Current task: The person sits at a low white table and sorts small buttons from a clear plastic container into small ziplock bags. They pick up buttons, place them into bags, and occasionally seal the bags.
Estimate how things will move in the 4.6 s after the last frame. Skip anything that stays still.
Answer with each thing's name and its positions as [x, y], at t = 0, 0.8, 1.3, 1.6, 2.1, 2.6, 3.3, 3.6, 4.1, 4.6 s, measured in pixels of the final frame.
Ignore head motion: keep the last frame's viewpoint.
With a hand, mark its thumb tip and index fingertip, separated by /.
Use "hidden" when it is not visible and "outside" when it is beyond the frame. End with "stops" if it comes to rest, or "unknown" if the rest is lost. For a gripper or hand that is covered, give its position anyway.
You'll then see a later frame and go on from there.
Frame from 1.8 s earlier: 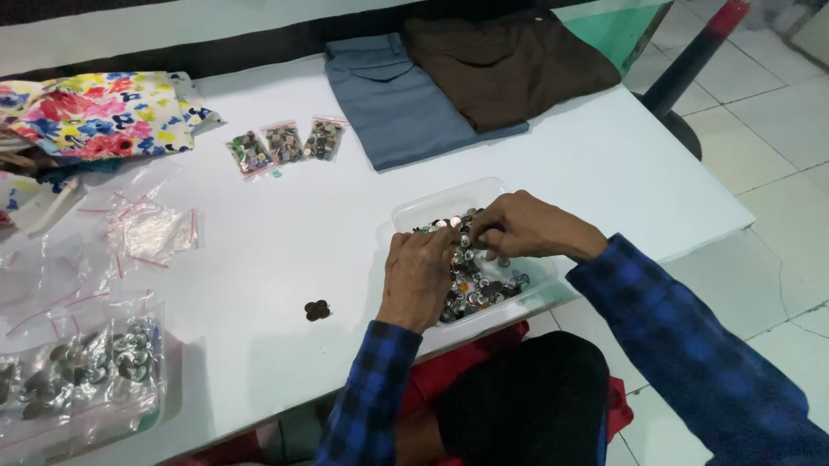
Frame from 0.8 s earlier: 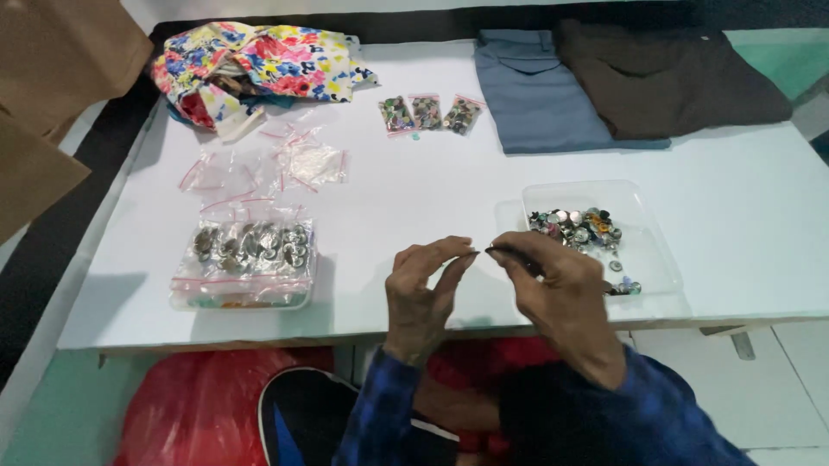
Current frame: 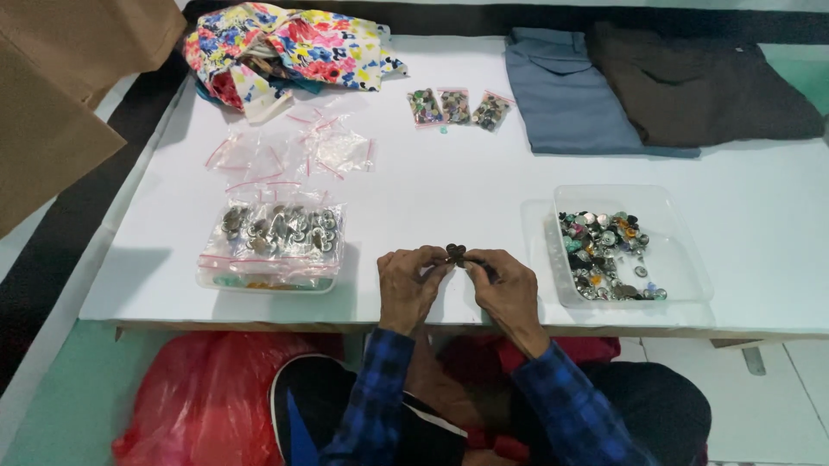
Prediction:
left hand: [451, 264]/[446, 257] [453, 264]/[446, 256] [452, 271]/[443, 256] [471, 265]/[466, 252] [598, 268]/[610, 264] [604, 269]/[608, 256] [609, 260]/[624, 252] [615, 245]/[625, 238] [620, 252]/[629, 239] [634, 243]/[651, 225]
right hand: [471, 262]/[468, 256] [468, 263]/[473, 249] [473, 262]/[478, 249] [490, 273]/[494, 260] [650, 286]/[642, 272] [643, 254]/[634, 260] [636, 264]/[636, 264] [642, 265]/[645, 263] [645, 243]/[636, 239] [654, 238]/[645, 229]

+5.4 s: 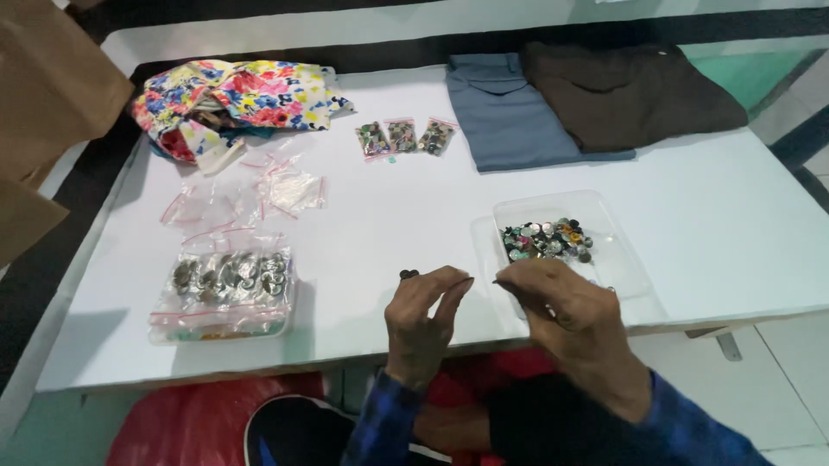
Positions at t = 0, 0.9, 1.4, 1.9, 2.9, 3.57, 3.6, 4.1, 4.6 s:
small clear ziplock bag: hidden hidden hidden hidden [325, 199] [372, 240] [375, 242] [398, 234] [405, 234]
dark round button: [470, 278] [403, 298] [405, 301] [405, 301] [405, 301] [405, 301] [405, 301] [405, 301] hidden
dark round button: [496, 281] [414, 296] [418, 296] hidden hidden [416, 301] [416, 301] [416, 301] hidden
left hand: [465, 281]/[464, 279] [399, 307]/[399, 296] [405, 307]/[395, 295] [349, 264]/[345, 250] [347, 260]/[351, 252] [386, 248]/[365, 232] [391, 247]/[377, 233] [411, 236]/[380, 239] [418, 240]/[418, 243]
right hand: [512, 298]/[503, 275] [421, 296]/[417, 290] [425, 296]/[426, 285] [351, 234]/[353, 227] [339, 195]/[340, 192] [394, 232]/[397, 236] [398, 233]/[401, 237] [426, 244]/[423, 243] [425, 251]/[412, 251]

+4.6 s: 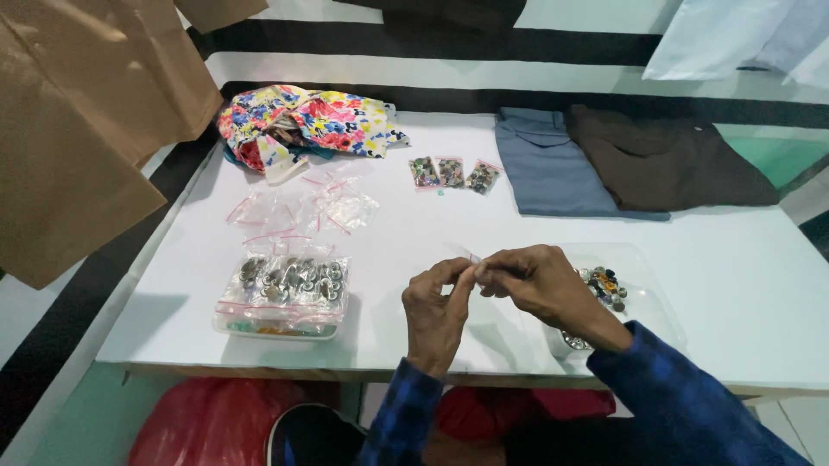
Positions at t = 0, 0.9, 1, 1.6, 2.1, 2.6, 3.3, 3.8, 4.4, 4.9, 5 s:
small clear ziplock bag: [466, 258] [472, 288] [469, 306] [462, 329] [425, 317] [414, 309] [423, 304] [415, 296] stops
left hand: [478, 265]/[477, 267] [461, 313]/[474, 290] [466, 329]/[468, 312] [451, 350]/[455, 346] [415, 328]/[420, 329] [403, 321]/[402, 318] [408, 310]/[405, 306] stops
right hand: [483, 276]/[471, 274] [494, 310]/[475, 304] [499, 328]/[476, 327] [501, 353]/[476, 343] [443, 323]/[430, 323] [462, 319]/[450, 305] [455, 320]/[449, 311] [453, 318]/[451, 310] [447, 322]/[442, 309] [456, 324]/[447, 315] [454, 323]/[450, 314]

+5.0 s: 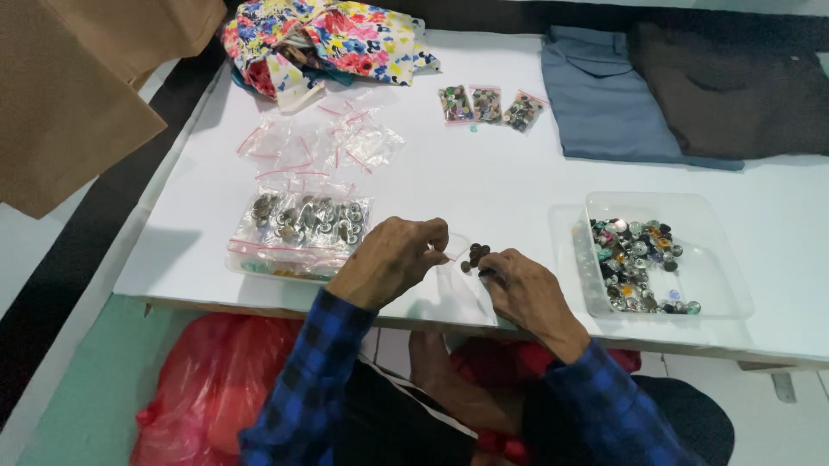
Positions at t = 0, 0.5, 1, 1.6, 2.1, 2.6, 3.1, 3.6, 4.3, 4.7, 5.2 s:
bunch of dark brown buttons: [477, 255] [469, 258] [469, 258] [469, 258] [469, 258] [469, 258] [469, 258] [469, 258] [444, 272] [433, 271] [436, 269]
right hand: [486, 278]/[482, 269] [497, 253]/[495, 240] [460, 249]/[446, 232] [495, 258]/[490, 239] [490, 257]/[485, 245] [492, 254]/[488, 243] [478, 240]/[472, 226] [486, 231]/[476, 222] [478, 235]/[469, 228] [476, 238]/[468, 224] [477, 270]/[466, 260]

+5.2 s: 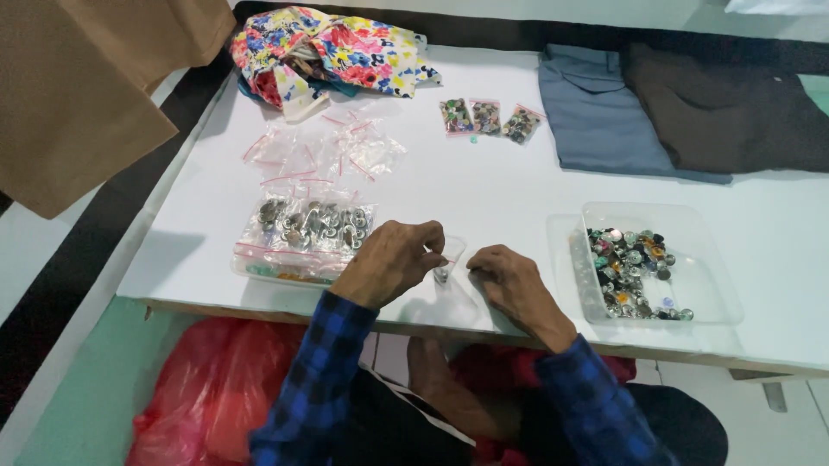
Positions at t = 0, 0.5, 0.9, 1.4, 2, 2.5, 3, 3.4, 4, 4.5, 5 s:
small clear ziplock bag: [447, 259] [454, 264] [454, 260] [461, 264] [460, 259] [461, 242] [464, 239] [474, 233] [342, 221] [300, 221] [291, 226]
bunch of dark brown buttons: [440, 274] [450, 276] [447, 274] [460, 280] [459, 276] [479, 247] [481, 238] [487, 232] [351, 209] [299, 213] hidden
left hand: [439, 262]/[435, 254] [450, 262]/[445, 254] [447, 260]/[439, 252] [466, 259]/[466, 202] [458, 240]/[452, 240] [433, 220]/[431, 232] [436, 225]/[434, 235] [448, 229]/[443, 228] [310, 244]/[288, 239] [268, 236]/[253, 238] [268, 233]/[250, 229]
right hand: [479, 277]/[468, 266] [472, 247]/[461, 233] [459, 261]/[464, 213] [479, 263]/[469, 204] [467, 249]/[457, 235] [488, 243]/[488, 226] [478, 254]/[488, 223] [486, 243]/[492, 216] [349, 197]/[350, 179] [294, 190]/[289, 174] [287, 225]/[280, 205]

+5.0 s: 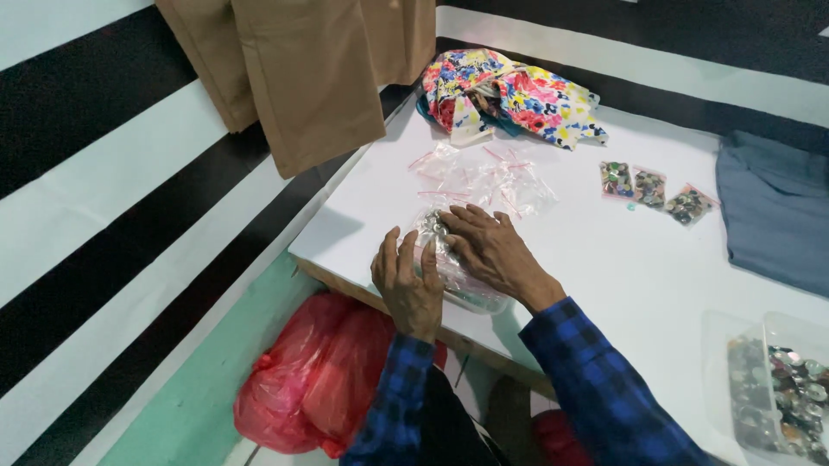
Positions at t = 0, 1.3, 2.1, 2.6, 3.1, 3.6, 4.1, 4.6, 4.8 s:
left hand: [432, 242]/[416, 234] [420, 244]/[406, 228] [731, 370]/[746, 361] [760, 388]/[793, 371] [751, 381]/[778, 387] [773, 403]/[775, 409] [788, 408]/[802, 406] outside [826, 416]/outside
right hand: [447, 240]/[442, 220] [469, 236]/[460, 209] [736, 323]/[730, 321] [794, 420]/[774, 382] outside outside outside outside outside

